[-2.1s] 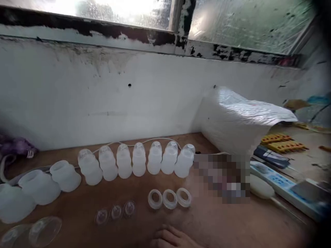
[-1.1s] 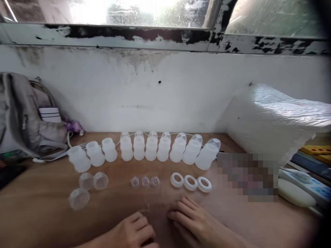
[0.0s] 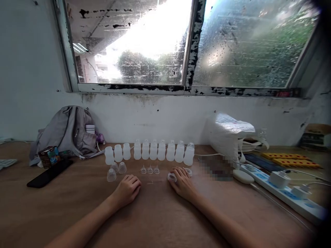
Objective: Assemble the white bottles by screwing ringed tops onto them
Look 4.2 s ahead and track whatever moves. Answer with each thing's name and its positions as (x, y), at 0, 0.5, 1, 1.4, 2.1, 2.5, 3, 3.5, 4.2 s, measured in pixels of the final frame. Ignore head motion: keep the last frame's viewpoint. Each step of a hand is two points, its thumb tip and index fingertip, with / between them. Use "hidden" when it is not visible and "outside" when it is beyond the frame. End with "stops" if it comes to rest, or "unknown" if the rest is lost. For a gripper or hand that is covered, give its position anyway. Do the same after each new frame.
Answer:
white screw ring: (172, 177) (170, 178) (169, 176) (165, 178) (162, 180) (160, 182) (159, 181) (159, 183) (153, 178)
clear silicone nipple: (144, 170) (144, 170) (149, 168) (160, 184) (162, 182) (163, 183) (162, 182) (161, 184) (153, 178)
left hand: (139, 187)/(140, 188) (139, 182)/(142, 179) (151, 168)/(151, 165) (158, 183)/(158, 167) (164, 187)/(162, 172) (163, 190)/(166, 179) (163, 185)/(160, 181) (163, 184)/(160, 182) (155, 185)/(154, 174)
right hand: (172, 179)/(171, 174) (171, 180)/(168, 174) (170, 182)/(168, 171) (167, 184)/(167, 173) (167, 181)/(166, 182) (167, 183)/(163, 183) (170, 186)/(165, 186) (169, 187)/(165, 187) (169, 190)/(165, 183)

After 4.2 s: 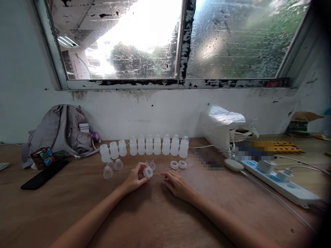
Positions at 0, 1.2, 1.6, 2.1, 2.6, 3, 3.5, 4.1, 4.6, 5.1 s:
white screw ring: (148, 172) (156, 180) (159, 181) (161, 167) (155, 175) (155, 179) (159, 178) (158, 154) (159, 151) (154, 143)
clear silicone nipple: (148, 172) (160, 181) (163, 181) (164, 168) (159, 173) (159, 177) (162, 175) hidden hidden hidden
white plastic bottle: (123, 148) (124, 149) (133, 161) (147, 179) (143, 180) (143, 183) (148, 186) (154, 170) (156, 164) (152, 152)
left hand: (151, 179)/(149, 169) (125, 145)/(125, 143) (130, 156)/(132, 152) (150, 189)/(149, 176) (143, 186)/(143, 178) (143, 190)/(145, 180) (149, 193)/(150, 185) (156, 169)/(162, 173) (159, 164)/(163, 166) (159, 157)/(152, 151)
right hand: (164, 183)/(160, 176) (165, 185)/(160, 184) (165, 180)/(166, 181) (166, 164)/(168, 167) (162, 173)/(162, 170) (160, 173)/(162, 179) (163, 171)/(160, 174) (156, 145)/(149, 146) (155, 145)/(153, 145) (154, 147)/(151, 144)

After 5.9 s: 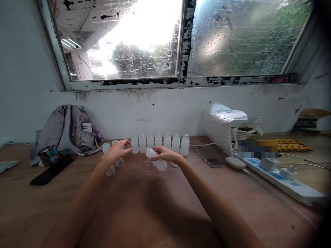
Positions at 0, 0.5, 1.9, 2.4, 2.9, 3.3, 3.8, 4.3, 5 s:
white screw ring: (151, 154) (152, 156) (146, 149) (144, 146) (144, 145) (130, 135) (127, 140) stops
clear silicone nipple: (147, 150) (147, 155) (142, 147) (140, 146) (140, 145) (130, 129) hidden hidden (126, 137)
white plastic bottle: (159, 163) (164, 160) (159, 153) (157, 146) (157, 145) (133, 149) (127, 147) stops
clear dome cap: (120, 163) (136, 153) (139, 147) (138, 146) (139, 145) (129, 129) (126, 137) stops
left hand: (134, 150)/(131, 146) (135, 152)/(131, 154) (142, 150)/(143, 144) (140, 146)/(142, 141) (142, 146)/(143, 140) (128, 131)/(129, 127) (128, 138)/(126, 135) (126, 138)/(125, 134) (122, 165)/(118, 163)
right hand: (151, 160)/(149, 155) (153, 163)/(151, 156) (155, 145)/(151, 147) (158, 138)/(155, 140) (160, 137)/(156, 141) (143, 148)/(142, 142) (155, 144)/(154, 144) (156, 149)/(155, 148) (155, 167)/(153, 160)

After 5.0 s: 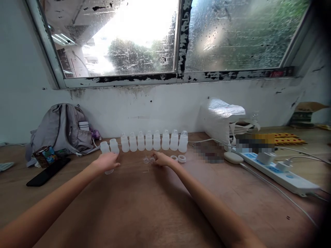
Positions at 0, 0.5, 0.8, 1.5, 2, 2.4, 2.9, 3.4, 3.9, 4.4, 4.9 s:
white screw ring: (174, 158) (172, 158) (169, 156) (154, 167) (148, 165) (146, 160) (146, 161) (148, 161) (147, 155) (149, 148) (148, 155)
clear silicone nipple: (152, 160) (152, 160) (150, 160) (146, 161) (149, 164) (150, 158) (150, 158) (150, 160) (151, 155) (153, 148) (152, 153)
white plastic bottle: (114, 146) (114, 146) (114, 146) (114, 146) (114, 146) (114, 146) (114, 146) (114, 146) (114, 146) (128, 148) (143, 160)
left hand: (120, 163)/(116, 161) (144, 163)/(144, 156) (156, 161)/(152, 159) (146, 170)/(149, 160) (153, 169)/(151, 160) (151, 161)/(150, 159) (146, 157)/(150, 159) (148, 157)/(149, 159) (119, 138)/(110, 134) (131, 145)/(126, 140) (149, 166)/(144, 157)
right hand: (153, 164)/(152, 157) (171, 158)/(170, 155) (169, 158)/(169, 153) (156, 173)/(152, 164) (150, 161)/(151, 162) (152, 153)/(153, 155) (151, 152)/(153, 155) (149, 154)/(154, 162) (151, 154)/(153, 157) (153, 150)/(153, 148) (154, 155)/(150, 152)

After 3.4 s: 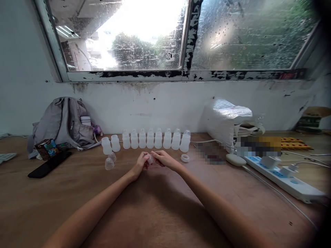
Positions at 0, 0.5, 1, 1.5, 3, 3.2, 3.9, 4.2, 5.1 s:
white screw ring: (151, 158) (149, 153) (152, 146) (151, 153) (152, 159) (152, 159) (153, 157) (154, 156) (147, 157)
clear silicone nipple: (152, 158) (153, 153) (155, 146) (154, 151) hidden hidden (155, 152) (155, 153) (147, 152)
white plastic bottle: (115, 143) (115, 143) (130, 145) (145, 158) (147, 163) (146, 164) (148, 174) (151, 165) (147, 168)
left hand: (149, 154)/(150, 157) (121, 134)/(112, 130) (133, 142)/(128, 137) (151, 164)/(145, 155) (149, 168)/(149, 160) (149, 168)/(149, 159) (156, 173)/(159, 170) (157, 172)/(157, 165) (152, 176)/(144, 156)
right hand: (151, 151)/(155, 160) (153, 152)/(155, 155) (155, 147)/(155, 146) (156, 153)/(152, 150) (152, 153)/(156, 160) (150, 155)/(151, 156) (146, 154)/(144, 149) (147, 156)/(145, 151) (156, 163)/(154, 158)

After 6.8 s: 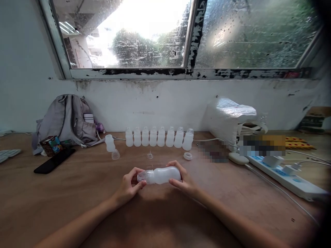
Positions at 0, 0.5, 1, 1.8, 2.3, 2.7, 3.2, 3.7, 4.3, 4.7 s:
white screw ring: (149, 176) (152, 188) (139, 148) (121, 135) stops
white screw ring: (188, 156) (188, 156) (188, 156) (188, 156) (188, 156) (188, 156) (179, 157) (155, 148) (150, 154) (150, 153)
clear silicone nipple: (145, 176) (147, 189) (136, 145) (124, 135) (119, 131) stops
white plastic bottle: (167, 175) (168, 185) (148, 159) (121, 141) stops
clear dome cap: (142, 177) (145, 189) (136, 145) (120, 131) stops
left hand: (147, 182)/(146, 176) (151, 196)/(150, 186) (140, 148)/(138, 143) (123, 132)/(120, 128) (142, 154)/(144, 150) (157, 180)/(158, 176) (155, 180)/(156, 174) stops
right hand: (170, 180)/(169, 169) (171, 189)/(170, 175) (165, 177)/(165, 162) (167, 178)/(164, 167) (166, 179)/(163, 172) (172, 169)/(168, 166) (180, 157)/(178, 155) (155, 151)/(155, 144) (151, 158)/(150, 151) (151, 157)/(151, 150)

